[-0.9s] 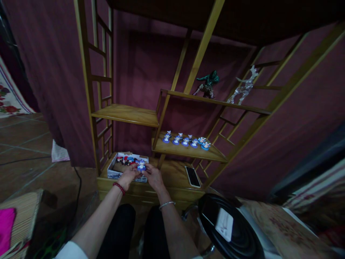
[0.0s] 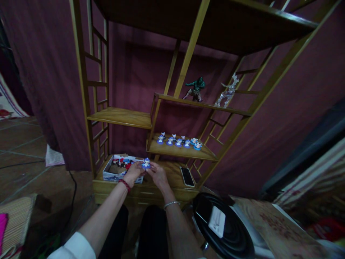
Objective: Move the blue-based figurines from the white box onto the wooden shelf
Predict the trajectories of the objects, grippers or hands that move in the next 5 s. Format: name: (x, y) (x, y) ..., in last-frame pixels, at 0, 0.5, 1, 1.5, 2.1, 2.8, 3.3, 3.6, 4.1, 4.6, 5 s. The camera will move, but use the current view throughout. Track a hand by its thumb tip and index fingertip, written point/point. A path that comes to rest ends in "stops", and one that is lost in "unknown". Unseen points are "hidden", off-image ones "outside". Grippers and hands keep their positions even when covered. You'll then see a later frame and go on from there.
small white and purple figurine on a blue base: (146, 164) (152, 161) (158, 156) (162, 151) (163, 146) stops
left hand: (146, 170)/(145, 163) (153, 166)/(150, 161) (157, 161)/(154, 156) (159, 157)/(159, 152) (161, 153)/(162, 147) (158, 153)/(160, 146) (158, 153)/(159, 147) (159, 153)/(159, 146) (158, 154)/(158, 147) (159, 156)/(159, 149) (155, 158)/(159, 152)
right hand: (147, 170)/(147, 163) (152, 167)/(153, 160) (158, 161)/(159, 156) (162, 156)/(163, 151) (163, 151)/(164, 146) (161, 149)/(162, 145) (162, 150)/(162, 145) (162, 150)/(162, 146) (162, 150)/(162, 145) (164, 150)/(165, 145) (163, 155)/(161, 152)

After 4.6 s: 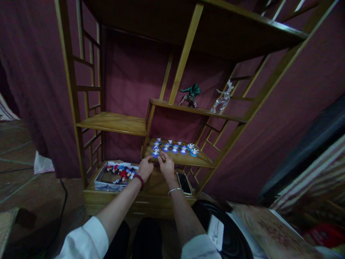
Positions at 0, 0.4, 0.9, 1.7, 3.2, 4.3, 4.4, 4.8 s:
left hand: (153, 164)/(154, 156) (150, 166)/(154, 160) (149, 170)/(153, 160) (150, 171)/(153, 161) (126, 174)/(131, 171) (118, 177)/(117, 178) (118, 177)/(116, 179) (116, 180)/(116, 181)
right hand: (159, 157)/(160, 152) (157, 163)/(155, 159) (157, 168)/(154, 161) (157, 168)/(154, 160) (134, 174)/(130, 167) (124, 179)/(121, 177) (123, 179)/(121, 178) (121, 180)/(121, 182)

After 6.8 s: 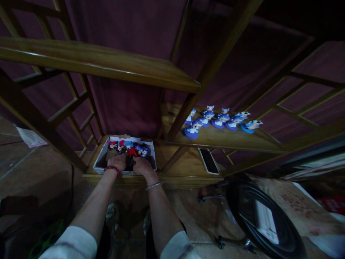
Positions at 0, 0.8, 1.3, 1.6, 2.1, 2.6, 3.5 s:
right hand: (135, 166)/(132, 164) (135, 165)/(131, 163) (134, 163)/(130, 163) (134, 161)/(131, 162) (135, 159)/(132, 160) (134, 158)/(132, 158) (134, 156)/(135, 153)

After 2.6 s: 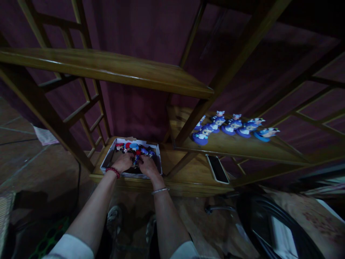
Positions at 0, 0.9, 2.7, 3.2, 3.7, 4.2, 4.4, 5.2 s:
small white and dark purple figurine: (150, 153) hidden (145, 156) (145, 157) (145, 157) (145, 157) (146, 157) (148, 155)
left hand: (131, 161)/(136, 161) (133, 159)/(139, 157) (134, 168)/(137, 163) (134, 163)/(135, 160) (132, 161)/(137, 158) (130, 159)/(137, 153) (129, 159)/(136, 154) unknown
right hand: (139, 161)/(138, 161) (139, 159)/(141, 156) (145, 160)/(146, 156) (144, 160)/(145, 155) (144, 161)/(145, 156) (145, 161)/(145, 156) (145, 160)/(146, 156) (149, 159)/(148, 155)

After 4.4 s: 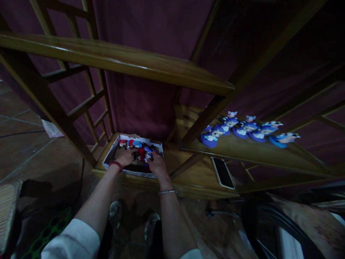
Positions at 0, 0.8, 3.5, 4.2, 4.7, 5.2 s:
round blue figurine base: hidden hidden hidden (125, 153) (127, 148) (136, 150)
right hand: (148, 159)/(149, 155) (152, 158)/(151, 154) (150, 157)/(152, 153) (150, 157)/(151, 153) (149, 156)/(150, 153) (150, 153)/(152, 147)

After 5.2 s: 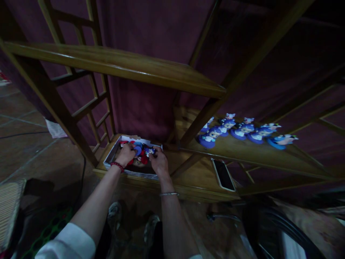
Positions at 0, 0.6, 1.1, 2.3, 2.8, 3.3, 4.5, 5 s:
small white and dark purple figurine: (151, 152) (151, 150) (152, 150) (152, 149) (151, 149) (151, 149) (149, 159) (142, 186)
round blue figurine base: (137, 150) (143, 151) (145, 150) (145, 149) (145, 149) (144, 149) (140, 158) (125, 186)
left hand: (137, 151)/(139, 149) (146, 151)/(147, 147) (144, 152)/(147, 148) (145, 151)/(147, 145) (145, 150)/(146, 144) (145, 150)/(146, 144) (140, 165)/(142, 151) (121, 202)/(128, 172)
right hand: (150, 154)/(152, 148) (151, 150)/(153, 146) (152, 150)/(154, 146) (151, 150)/(153, 146) (151, 151)/(153, 145) (151, 151)/(152, 146) (149, 161)/(151, 153) (143, 193)/(141, 176)

